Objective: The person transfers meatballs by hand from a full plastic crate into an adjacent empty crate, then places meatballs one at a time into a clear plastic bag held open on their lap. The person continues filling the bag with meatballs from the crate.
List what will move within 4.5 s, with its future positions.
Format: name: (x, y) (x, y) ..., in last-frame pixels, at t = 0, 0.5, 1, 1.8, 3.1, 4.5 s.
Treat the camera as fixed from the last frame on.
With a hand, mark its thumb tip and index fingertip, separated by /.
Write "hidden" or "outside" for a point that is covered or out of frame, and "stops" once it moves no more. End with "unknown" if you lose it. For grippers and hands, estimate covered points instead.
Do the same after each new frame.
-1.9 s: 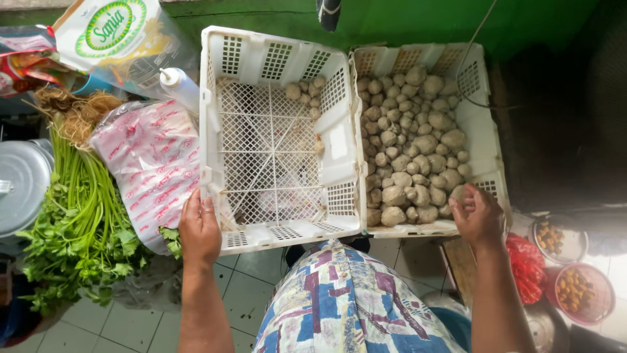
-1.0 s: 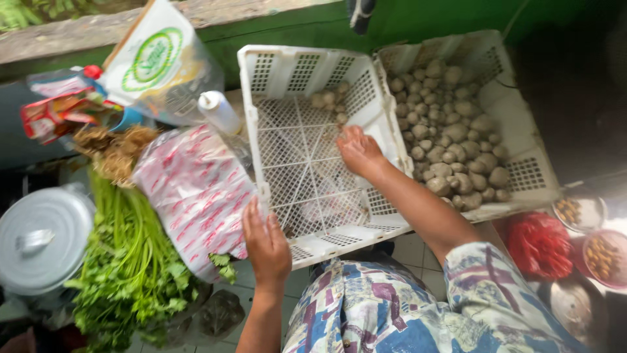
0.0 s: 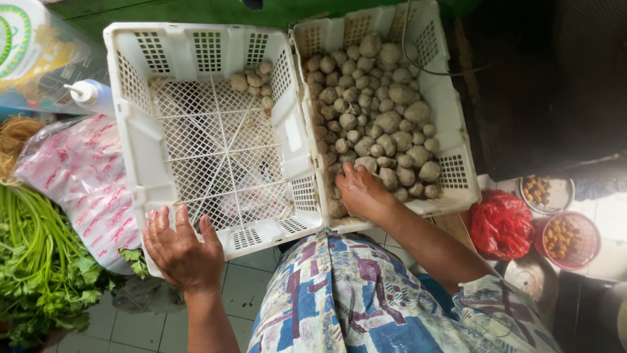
large gray meatball: (417, 113) (417, 113) (417, 113) (395, 100) (319, 75) (319, 75)
left hand: (205, 216)/(182, 206) (283, 216)/(264, 194) (341, 240)/(345, 200) (334, 238)/(322, 194) (337, 238)/(324, 197) (345, 236)/(336, 197)
right hand: (345, 196)/(347, 183) (388, 163)/(397, 142) (397, 190)/(410, 170) (401, 124)/(406, 115) (386, 99)/(384, 87) (432, 167)/(437, 145)

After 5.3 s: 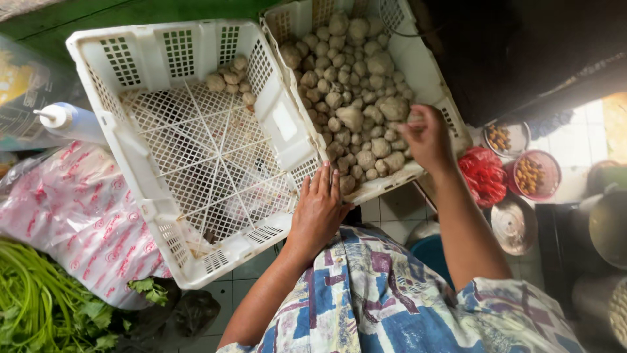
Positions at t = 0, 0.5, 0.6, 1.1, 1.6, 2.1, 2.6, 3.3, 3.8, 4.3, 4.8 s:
large gray meatball: (350, 118) (350, 118) (350, 118) (333, 102) (318, 159) (282, 199) stops
large gray meatball: (394, 108) (394, 108) (394, 108) (394, 108) (394, 108) (394, 108) (377, 107) (276, 183) stops
large gray meatball: hidden (417, 116) (417, 116) (417, 116) (417, 116) (417, 116) (412, 111) (404, 103) (333, 148) (245, 122) (245, 122)
large gray meatball: (379, 64) (379, 64) (379, 64) (379, 64) (379, 64) (379, 64) (379, 64) (379, 64) (379, 64) (366, 54) (314, 109)
left hand: (351, 208)/(333, 171) (345, 207)/(322, 176) (343, 207)/(323, 178) (344, 209)/(323, 185) (198, 218)/(154, 212) (199, 222)/(160, 215) (193, 219)/(149, 216) (186, 225)/(148, 224) (185, 224)/(147, 222) (183, 221)/(144, 218) (181, 222)/(142, 220)
right hand: (400, 126)/(410, 107) (404, 137)/(410, 126) (399, 140)/(403, 126) (324, 120)/(316, 112) (315, 166)/(311, 150) (332, 145)/(327, 135) (373, 119)/(368, 103) (398, 120)/(396, 106) (323, 166)/(317, 148) (361, 73)/(355, 50) (311, 123)/(304, 108)

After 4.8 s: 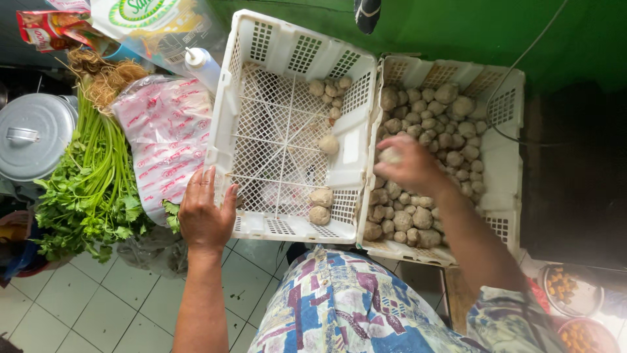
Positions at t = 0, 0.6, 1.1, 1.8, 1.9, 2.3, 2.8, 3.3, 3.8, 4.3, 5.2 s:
large gray meatball: (389, 99) (387, 98) (393, 107) (319, 162) stops
large gray meatball: (390, 157) (315, 138) stops
large gray meatball: (446, 94) (446, 94) (446, 94) (447, 94) (446, 94) (436, 96) (366, 138) (304, 166) (313, 180) stops
large gray meatball: hidden hidden hidden hidden hidden hidden hidden hidden (456, 114) (444, 114) (304, 202)
left hand: (235, 186)/(210, 168) (231, 186)/(209, 170) (265, 196)/(247, 181) (292, 206)/(276, 191) (292, 206)/(276, 191) (289, 204)/(273, 191) (295, 204)/(281, 194) (304, 215)/(292, 204) (301, 210)/(286, 196) (295, 202)/(279, 190) (293, 205)/(277, 192)
right hand: (380, 167)/(382, 151) (375, 106)/(376, 89) (385, 111)/(395, 93) (440, 100)/(451, 82) (435, 100)/(450, 80) (428, 109)/(441, 87) (360, 154)/(365, 132) (302, 178)/(303, 150) (451, 133)/(462, 103) (428, 119)/(440, 103) (443, 120)/(460, 101)

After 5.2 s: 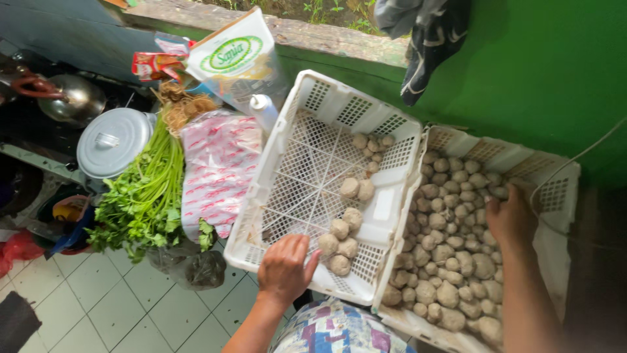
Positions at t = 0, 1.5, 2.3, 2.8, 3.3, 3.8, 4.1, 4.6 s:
large gray meatball: (500, 194) (312, 255) stops
large gray meatball: hidden hidden (419, 268) (324, 238) stops
large gray meatball: hidden hidden hidden hidden (447, 264) (348, 230) (340, 217) (340, 217)
left hand: (319, 255)/(306, 239) (318, 260)/(309, 245) (311, 263)/(306, 247) (281, 243)/(275, 227) (288, 243)/(282, 226) (292, 241)/(283, 223) (291, 242)/(283, 226) (291, 243)/(283, 229)
right hand: (487, 197)/(507, 181) (470, 244)/(478, 228) (408, 278)/(409, 258) (411, 240)/(412, 231) (448, 281)/(449, 265) (342, 241)/(351, 221) (368, 229)/(374, 210) (429, 274)/(429, 252)

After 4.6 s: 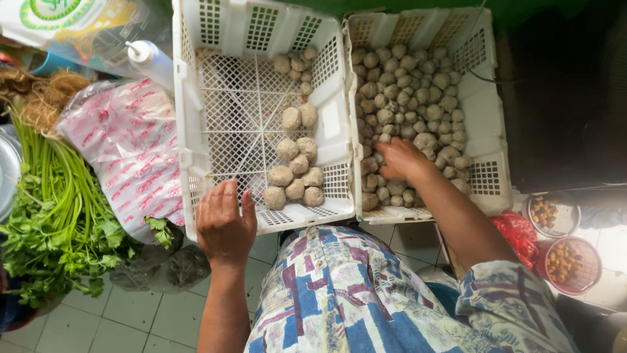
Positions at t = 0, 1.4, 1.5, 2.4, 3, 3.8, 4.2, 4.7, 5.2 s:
large gray meatball: (385, 143) (253, 193) stops
large gray meatball: hidden (424, 142) (418, 145) (264, 158) stops
large gray meatball: hidden hidden hidden hidden (411, 125) (333, 158) (230, 187) (238, 192) (238, 192)
left hand: (247, 191)/(232, 180) (246, 194)/(232, 184) (245, 193)/(232, 184) (245, 190)/(232, 181) (245, 191)/(231, 183) (241, 188)/(227, 181) (219, 194)/(212, 179) (237, 191)/(223, 182) (232, 194)/(220, 184)
right hand: (386, 169)/(380, 150) (416, 148)/(439, 134) (409, 153)/(428, 137) (300, 174)/(295, 160) (403, 144)/(409, 124) (327, 166)/(318, 159) (239, 186)/(229, 176) (415, 133)/(419, 122) (416, 172)/(408, 161)

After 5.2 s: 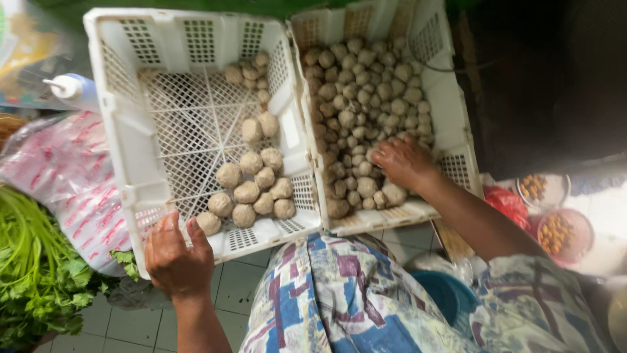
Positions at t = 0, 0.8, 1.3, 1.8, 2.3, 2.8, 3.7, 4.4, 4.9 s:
large gray meatball: (380, 157) (199, 187) (206, 202) (220, 195) stops
large gray meatball: hidden hidden hidden (401, 188) (370, 185) (277, 153) (238, 143) (238, 143) hidden
large gray meatball: hidden hidden hidden hidden hidden hidden (403, 171) (386, 150) (214, 156)
left hand: (190, 220)/(175, 211) (138, 258)/(123, 218) (141, 263)/(127, 227) (215, 224)/(182, 207) (195, 236)/(164, 221) (154, 244)/(142, 218) (202, 235)/(178, 219) (184, 243)/(171, 222) (140, 266)/(115, 228)
right hand: (390, 166)/(380, 156) (193, 203)/(182, 180) (217, 211)/(206, 200) (390, 159)/(394, 147) (372, 198)/(365, 176) (278, 169)/(275, 151) (405, 179)/(404, 166) (374, 165)/(370, 148) (210, 166)/(195, 144)

